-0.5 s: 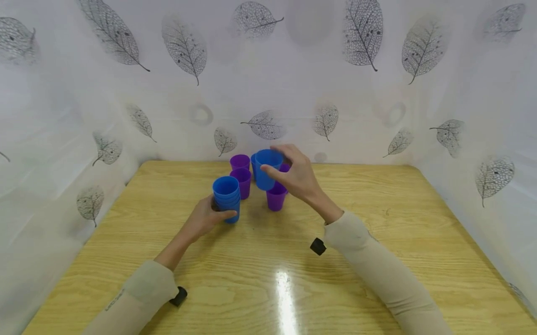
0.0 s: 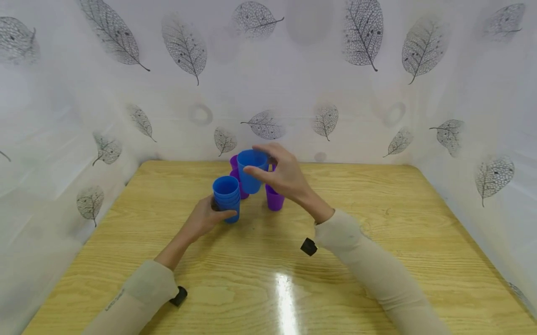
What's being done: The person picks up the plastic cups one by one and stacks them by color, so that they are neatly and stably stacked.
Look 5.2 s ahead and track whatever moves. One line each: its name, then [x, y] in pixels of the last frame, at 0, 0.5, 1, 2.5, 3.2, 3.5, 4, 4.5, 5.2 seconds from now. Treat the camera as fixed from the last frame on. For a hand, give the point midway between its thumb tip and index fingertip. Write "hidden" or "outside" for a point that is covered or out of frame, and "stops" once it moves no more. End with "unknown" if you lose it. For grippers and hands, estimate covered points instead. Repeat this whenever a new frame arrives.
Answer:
blue plastic cup: [252, 171] [229, 168] [225, 171] [226, 183] stops
blue plastic cup: [258, 164] [258, 164] [258, 164] [258, 164] [258, 164] [258, 166] [257, 166] [256, 166] [255, 152]
right hand: [249, 159] [226, 155] [221, 159] [272, 151] [261, 156] [259, 158] [259, 159] [259, 159] [264, 145]

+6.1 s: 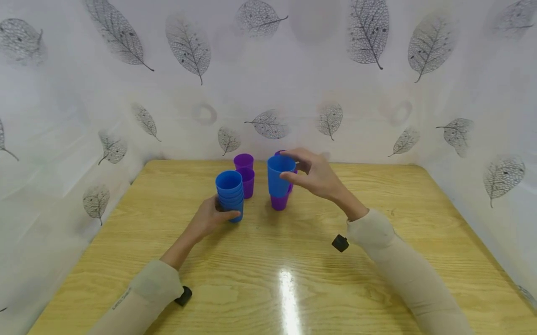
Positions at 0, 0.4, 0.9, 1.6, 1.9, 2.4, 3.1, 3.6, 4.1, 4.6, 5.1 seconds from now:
stack of blue plastic cups: [231, 201] [231, 201] [231, 201] [231, 202] [231, 202] [231, 203] [231, 202] [231, 201] [231, 201] [223, 195] [216, 190]
blue plastic cup: [280, 176] [281, 194] [270, 191] [243, 166] [236, 162] [228, 164] [227, 175] [228, 178] [228, 177] [219, 173] [211, 168]
right hand: [281, 166] [282, 183] [270, 181] [244, 153] [236, 149] [227, 152] [230, 161] [268, 169] [290, 178] [291, 187] [285, 192]

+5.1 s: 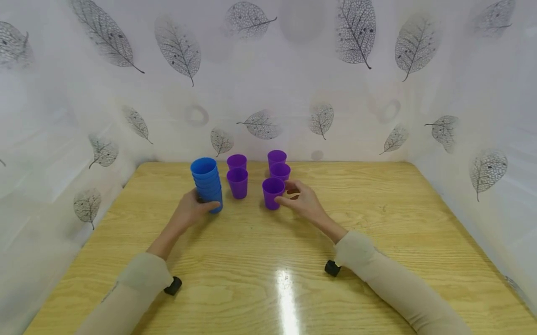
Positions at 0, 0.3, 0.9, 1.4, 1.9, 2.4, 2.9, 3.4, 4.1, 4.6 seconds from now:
stack of blue plastic cups: [209, 191] [202, 187] [198, 184] stops
blue plastic cup: [204, 169] [197, 166] [192, 162] stops
purple plastic cup: [273, 194] [273, 193] [273, 194] [279, 197] [288, 199] [298, 200] [311, 198] [326, 196] [332, 193] [332, 192]
left hand: [211, 195] [207, 192] [201, 187] [199, 189] [194, 197] [204, 205] [220, 194] [225, 183] [230, 177] [233, 177]
right hand: [278, 192] [274, 192] [272, 191] [278, 195] [288, 198] [298, 199] [307, 197] [322, 195] [328, 192] [327, 192]

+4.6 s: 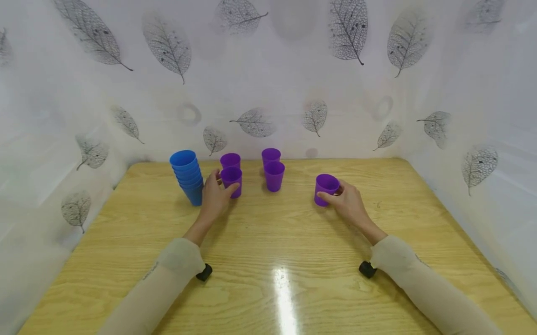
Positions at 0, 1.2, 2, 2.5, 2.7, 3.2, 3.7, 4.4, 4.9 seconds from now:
purple plastic cup: [232, 182] [249, 190] [290, 171] [317, 162] [324, 162] [326, 177] stops
left hand: [227, 176] [249, 183] [290, 163] [317, 153] [323, 155] [320, 162] [298, 164] [265, 163] [272, 170]

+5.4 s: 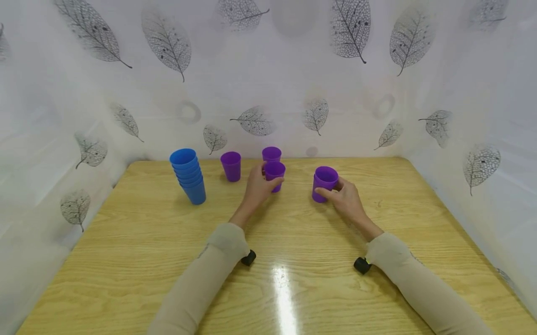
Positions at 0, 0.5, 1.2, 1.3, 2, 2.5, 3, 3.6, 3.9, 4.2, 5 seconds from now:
purple plastic cup: [274, 177] [277, 179] [287, 173] [290, 169] [307, 157] [321, 156] [327, 161] [328, 173] stops
left hand: [276, 170] [276, 169] [286, 162] [289, 160] [307, 145] [322, 145] [327, 152] [319, 155] [310, 157] [295, 154] [267, 150]

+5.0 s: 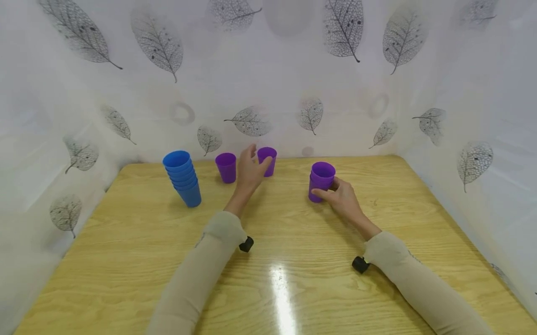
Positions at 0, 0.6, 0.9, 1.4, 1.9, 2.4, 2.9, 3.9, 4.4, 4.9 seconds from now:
purple plastic cup: [268, 160] [268, 161] [268, 160] [270, 163] [273, 165] [293, 161] [317, 155] [328, 160] [325, 169] [323, 168]
left hand: [262, 150] [263, 155] [263, 154] [267, 156] [271, 158] [290, 154] [316, 145] [327, 152] [321, 152] [305, 157]

